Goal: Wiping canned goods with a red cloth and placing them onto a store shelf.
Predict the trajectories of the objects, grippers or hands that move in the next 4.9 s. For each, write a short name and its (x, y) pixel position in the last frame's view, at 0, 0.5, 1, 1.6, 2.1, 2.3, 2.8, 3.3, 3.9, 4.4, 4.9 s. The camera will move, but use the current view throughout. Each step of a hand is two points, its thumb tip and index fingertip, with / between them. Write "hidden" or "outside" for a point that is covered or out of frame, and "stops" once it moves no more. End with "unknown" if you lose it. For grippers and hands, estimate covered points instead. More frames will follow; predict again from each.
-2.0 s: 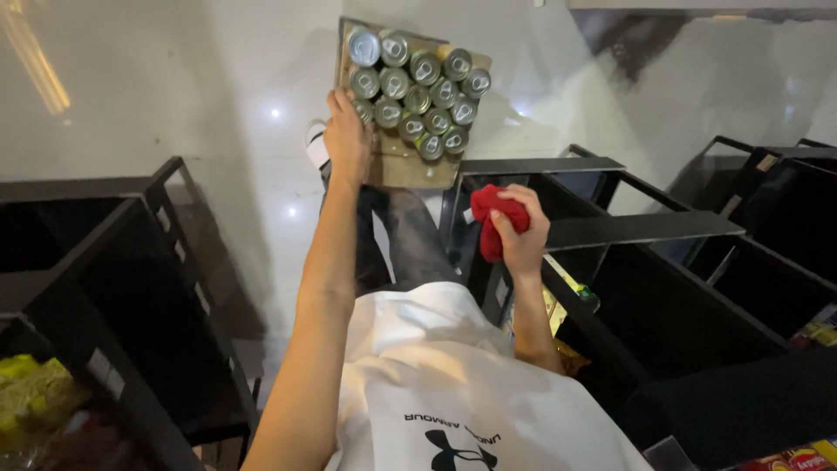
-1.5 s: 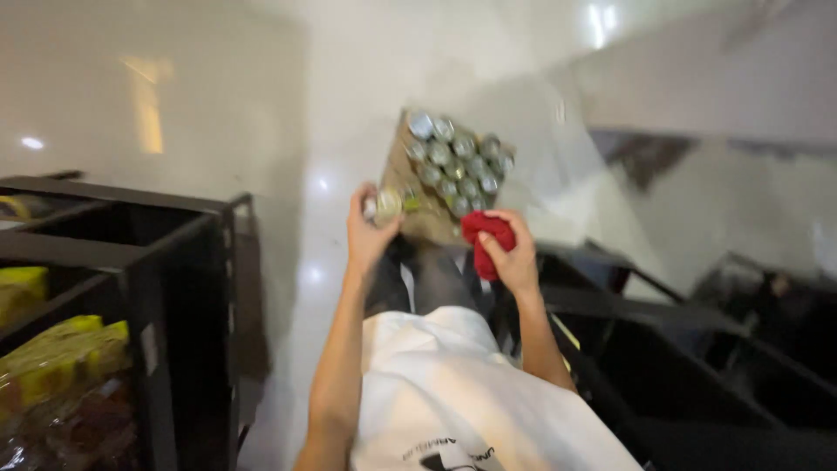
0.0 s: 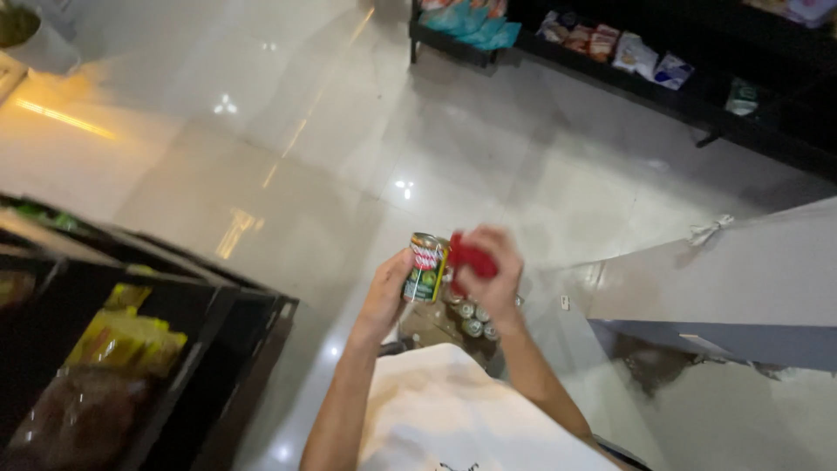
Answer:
red cloth: (471, 259) (362, 324) (220, 334) (61, 396) (45, 373) (82, 383) (262, 350) (507, 309) (547, 326) (523, 353) (509, 310)
green can with red and white lettering: (425, 267) (337, 335) (177, 401) outside outside hidden hidden hidden hidden hidden hidden
left hand: (404, 251)/(428, 248) (357, 350)/(331, 314) (196, 414)/(154, 394) outside outside outside (180, 408)/(166, 379) (459, 328)/(458, 305) (479, 331)/(472, 310) (491, 329)/(478, 317) (491, 334)/(484, 312)
right hand: (464, 273)/(467, 248) (362, 327)/(339, 306) (218, 331)/(198, 317) (52, 396)/(22, 384) (38, 374)/(9, 361) (72, 384)/(47, 370) (260, 348)/(249, 325) (503, 307)/(510, 288) (547, 319)/(553, 313) (523, 347)/(528, 341) (506, 311)/(509, 295)

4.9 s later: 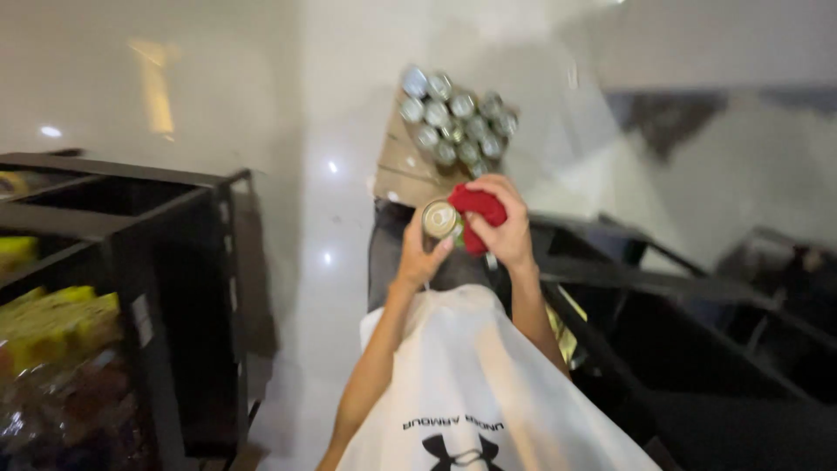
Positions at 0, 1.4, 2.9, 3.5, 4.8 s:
red cloth: (476, 213) outside outside outside (349, 287)
light green labeled can: (441, 221) outside outside outside hidden
left hand: (456, 245)/(444, 206) outside/(124, 463) outside outside (285, 318)/(266, 295)
right hand: (471, 213)/(473, 189) outside outside outside (350, 284)/(340, 259)

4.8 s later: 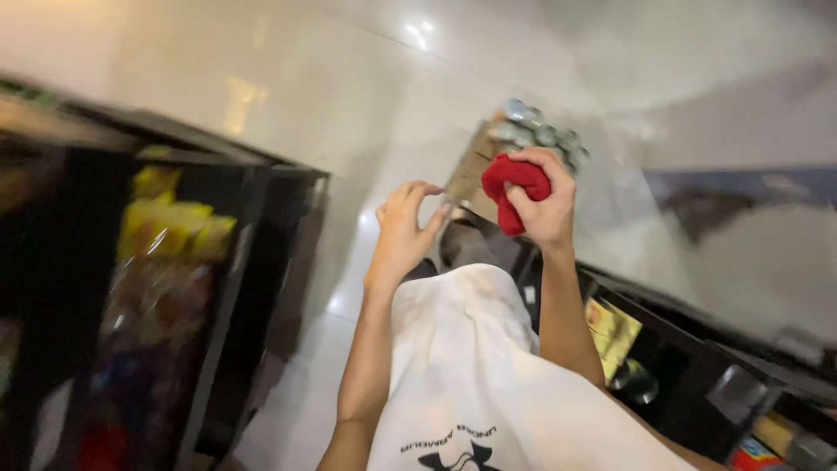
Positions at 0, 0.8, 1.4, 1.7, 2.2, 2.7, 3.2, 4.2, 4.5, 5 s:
red cloth: (514, 187) (591, 214) (566, 161) (491, 160) (278, 320) (164, 434) outside outside outside (170, 286)
blue and white labeled can: hidden (525, 144) (508, 148) (451, 160) (270, 302) (196, 412) (106, 386) outside outside outside
left hand: (448, 211)/(437, 191) (512, 161)/(515, 134) (513, 168)/(506, 139) (453, 147)/(443, 134) (259, 296)/(254, 272) (226, 407)/(161, 395) (194, 449)/(135, 460) outside outside (158, 350)/(98, 350)
right hand: (514, 186)/(518, 160) (593, 209)/(601, 200) (566, 160)/(572, 140) (490, 167)/(487, 135) (285, 319)/(253, 308) (168, 432)/(117, 435) outside outside outside (169, 281)/(133, 273)

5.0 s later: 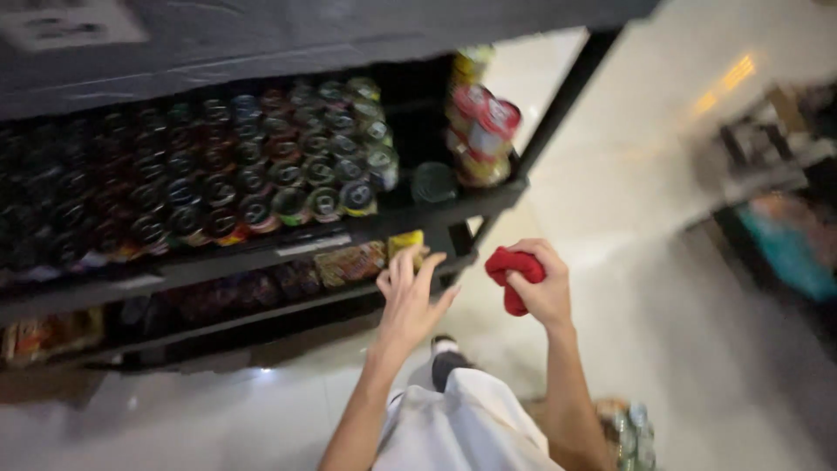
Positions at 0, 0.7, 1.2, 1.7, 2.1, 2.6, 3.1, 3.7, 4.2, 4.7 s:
red cloth: (513, 275) (717, 458) outside outside outside (646, 383) (531, 362) (473, 308) (489, 200) (487, 189)
green and yellow labeled can: (601, 470) (601, 470) (601, 470) (610, 459) (603, 449) (586, 360) (495, 334) (419, 287) (407, 161) (402, 179)
left hand: (456, 289)/(438, 254) (640, 433)/(645, 404) outside/(709, 451) (623, 469)/(631, 438) (631, 465)/(623, 436) (586, 346)/(596, 354) (479, 324)/(489, 319) (408, 274)/(402, 253) (424, 166)/(395, 138) (400, 194)/(405, 165)
right hand: (514, 273)/(514, 251) (721, 456)/(734, 442) outside outside outside (636, 393)/(649, 372) (528, 363)/(532, 339) (474, 315)/(467, 292) (490, 202)/(490, 178) (486, 187)/(484, 165)

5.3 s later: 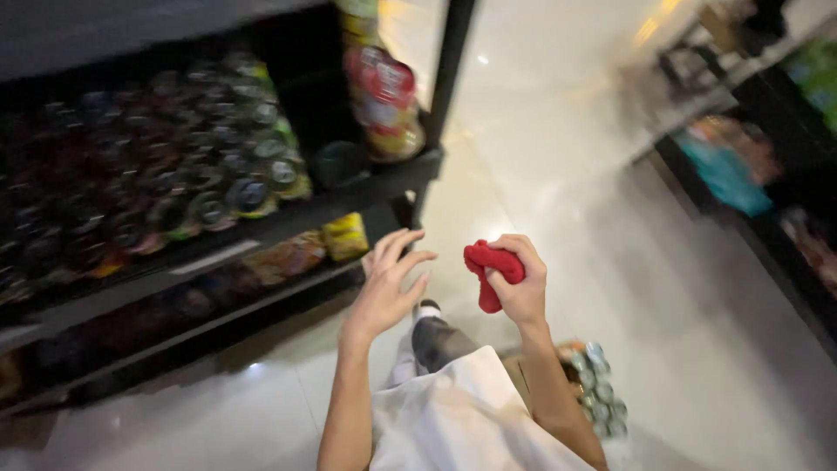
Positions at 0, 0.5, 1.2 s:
red cloth: (492, 271) (650, 361) (670, 437)
left hand: (427, 278)/(432, 258) (583, 352)/(595, 343) (595, 374)/(602, 355)
right hand: (492, 269)/(494, 247) (651, 362)/(664, 346) (673, 435)/(681, 433)

